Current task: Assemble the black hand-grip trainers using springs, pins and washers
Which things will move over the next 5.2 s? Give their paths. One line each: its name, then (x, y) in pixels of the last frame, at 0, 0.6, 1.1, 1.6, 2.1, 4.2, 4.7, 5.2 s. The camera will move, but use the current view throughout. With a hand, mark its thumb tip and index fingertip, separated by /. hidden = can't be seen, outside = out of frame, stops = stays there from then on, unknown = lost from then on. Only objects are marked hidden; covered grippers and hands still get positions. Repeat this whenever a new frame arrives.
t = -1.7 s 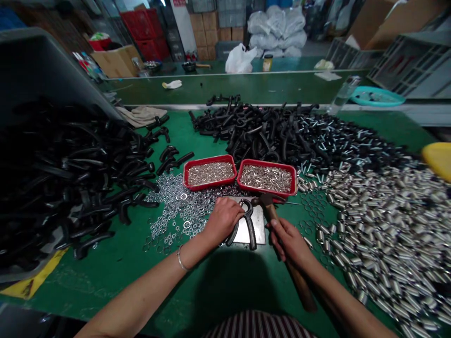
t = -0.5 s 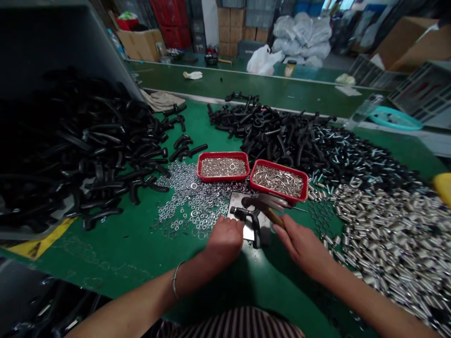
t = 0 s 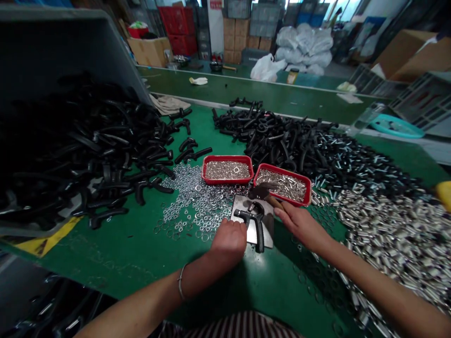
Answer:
wooden-handled claw hammer: (289, 216) (308, 278) (303, 278) stops
assembled black hand-grip trainer: (251, 223) (132, 236) stops
black T-shaped grip handle: hidden hidden hidden hidden hidden hidden (228, 216) (236, 220)
silver coil spring: hidden hidden hidden (336, 205) (276, 210) (267, 220) (271, 225) (266, 226)
left hand: (242, 232)/(242, 233) (119, 250)/(120, 243) (184, 218)/(192, 216) (237, 220)/(239, 218) (269, 216)/(267, 213) unknown
right hand: (274, 211)/(275, 215) (307, 282)/(297, 267) (326, 254)/(317, 245) (335, 208)/(338, 210) (283, 206)/(288, 211) (271, 220)/(273, 216) (276, 226)/(276, 222) (268, 224)/(268, 222)

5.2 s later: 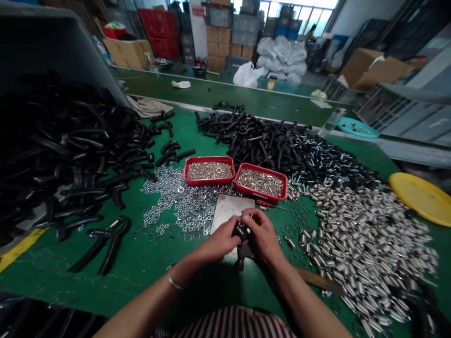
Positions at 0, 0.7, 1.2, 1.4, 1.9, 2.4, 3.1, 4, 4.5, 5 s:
black T-shaped grip handle: (216, 216) (228, 220) (237, 227) (239, 226) (231, 218) (248, 228) (232, 223) (235, 233) (231, 231) (232, 228)
silver coil spring: (244, 220) (228, 202) (235, 206) (236, 205) (223, 199) (245, 206) (224, 197) (227, 203) (230, 201) (234, 208)
adjusting screw with black knob: hidden hidden hidden hidden hidden (297, 175) (259, 203) (239, 212) (241, 218) (242, 219)
right hand: (245, 218)/(246, 216) (278, 228)/(277, 232) (247, 216)/(242, 218) (246, 221)/(247, 218) (290, 189)/(287, 186) (296, 177)/(299, 175) (273, 205)/(267, 193) (245, 212)/(249, 205) (249, 230)/(243, 218) (247, 213)/(241, 235)

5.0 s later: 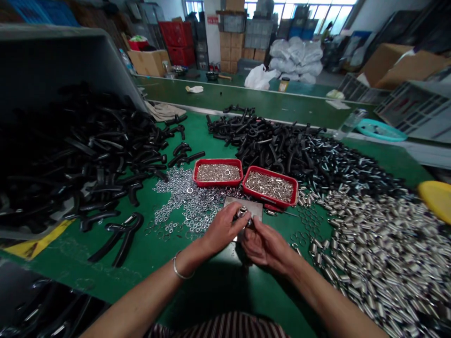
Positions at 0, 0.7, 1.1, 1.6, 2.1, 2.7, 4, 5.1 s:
wooden-handled claw hammer: (290, 274) (290, 274) (290, 274) (290, 274) (290, 274) (286, 278) (295, 253) (283, 242)
black T-shaped grip handle: (237, 232) (236, 230) (240, 237) (237, 256) (245, 256) (243, 227) stops
silver coil spring: (241, 212) (234, 208) (242, 218) (233, 230) (236, 229) (254, 215) (248, 218) (251, 212)
adjusting screw with black knob: (249, 223) (243, 225) (248, 232) (244, 248) (255, 254) (246, 233) (242, 233) (247, 227)
left hand: (247, 213)/(244, 216) (241, 210)/(242, 213) (246, 218)/(247, 218) (239, 233)/(240, 235) (248, 240)/(248, 241) (260, 205)/(257, 204) (240, 212)/(237, 215) (249, 234)/(236, 211)
right hand: (253, 218)/(246, 240) (247, 221)/(243, 241) (251, 229)/(248, 248) (250, 257)/(248, 255) (260, 275)/(257, 261) (271, 262)/(269, 259) (287, 248)/(281, 238) (258, 224)/(249, 225)

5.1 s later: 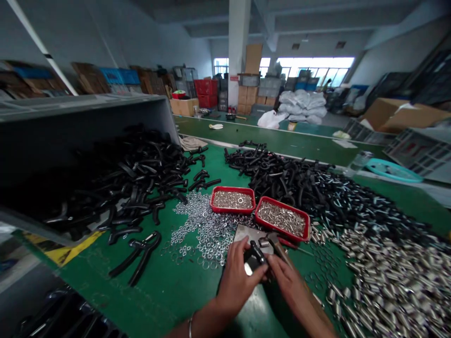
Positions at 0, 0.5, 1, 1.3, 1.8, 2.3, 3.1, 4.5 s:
wooden-handled claw hammer: (296, 280) (303, 290) stops
black T-shaped grip handle: (252, 257) (254, 271) (259, 271) (263, 272) (262, 290) (261, 293) (254, 302) (252, 263)
black hooked grip handle: hidden hidden (258, 167) (247, 243) (245, 268) (245, 266) (250, 275) (244, 246)
silver coil spring: (263, 242) (264, 253) (268, 244) (270, 238) (270, 249) (271, 251) (270, 272) (259, 243)
left hand: (260, 265)/(249, 240) (249, 181)/(253, 181) (257, 171)/(258, 167) (261, 221)/(258, 226) (256, 246)/(257, 255) (261, 253)/(258, 257) (262, 297)/(251, 270) (270, 208)/(269, 206)
right hand: (270, 256)/(261, 256) (260, 254)/(256, 256) unknown

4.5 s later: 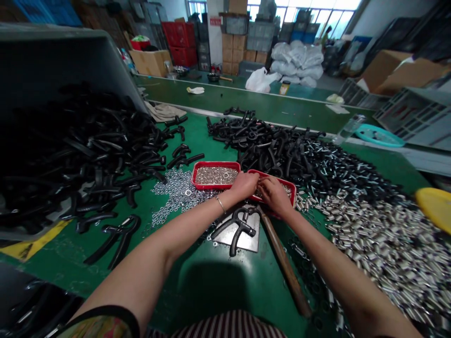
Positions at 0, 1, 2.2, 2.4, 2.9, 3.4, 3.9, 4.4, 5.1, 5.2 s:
wooden-handled claw hammer: (279, 252) (279, 252) (285, 255) (289, 249) (304, 287) (298, 280) stops
black T-shaped grip handle: (237, 236) (236, 240) (237, 236) (239, 235) (229, 233) (225, 230) (227, 233) (228, 237) stops
black hooked grip handle: (230, 221) (231, 223) (234, 219) (235, 219) (242, 230) (243, 231) (244, 232) stops
silver coil spring: (245, 217) (248, 222) (243, 225) (245, 224) (238, 212) (236, 214) (237, 215) stops
adjusting screw with black knob: (252, 232) (251, 233) (245, 243) (247, 241) hidden hidden hidden (221, 224) stops
left hand: (257, 181)/(256, 180) (242, 216)/(241, 220) (234, 239)/(242, 224) (235, 239)/(242, 224) (232, 225)/(234, 201) (229, 228)/(232, 216) (230, 234)/(232, 221) (203, 173)/(203, 175) (213, 201)/(215, 200) (216, 214)/(217, 211)
right hand: (261, 186)/(258, 185) (253, 212)/(253, 215) (270, 234)/(272, 235) (274, 237)/(273, 233) (294, 237)/(294, 240) (278, 220)/(280, 220) (254, 214)/(252, 211) (245, 207)/(245, 207) (251, 221)/(253, 222) (246, 223)/(248, 226)

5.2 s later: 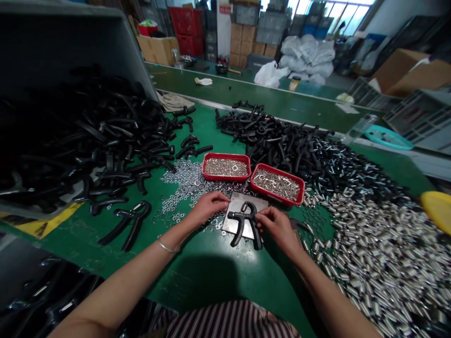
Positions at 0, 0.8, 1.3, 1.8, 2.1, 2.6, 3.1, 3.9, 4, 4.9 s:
wooden-handled claw hammer: (307, 272) (307, 272) (307, 272) (308, 271) (317, 267) (288, 232) (295, 260) (288, 264) stops
left hand: (228, 203)/(229, 201) (243, 201)/(244, 203) (245, 201)/(246, 203) (247, 205)/(246, 206) (248, 221)/(251, 213) (246, 222)/(250, 212) (214, 165)/(215, 165) (219, 161)/(220, 162) (224, 168)/(226, 168) (248, 216)/(245, 216)
right hand: (256, 214)/(258, 217) (248, 217)/(246, 219) (258, 217)/(256, 213) (299, 254)/(298, 243) (304, 252)/(304, 244) (270, 225)/(263, 211) (288, 247)/(283, 239) (286, 209)/(289, 210) (286, 209)/(289, 211) (283, 212)/(287, 213)

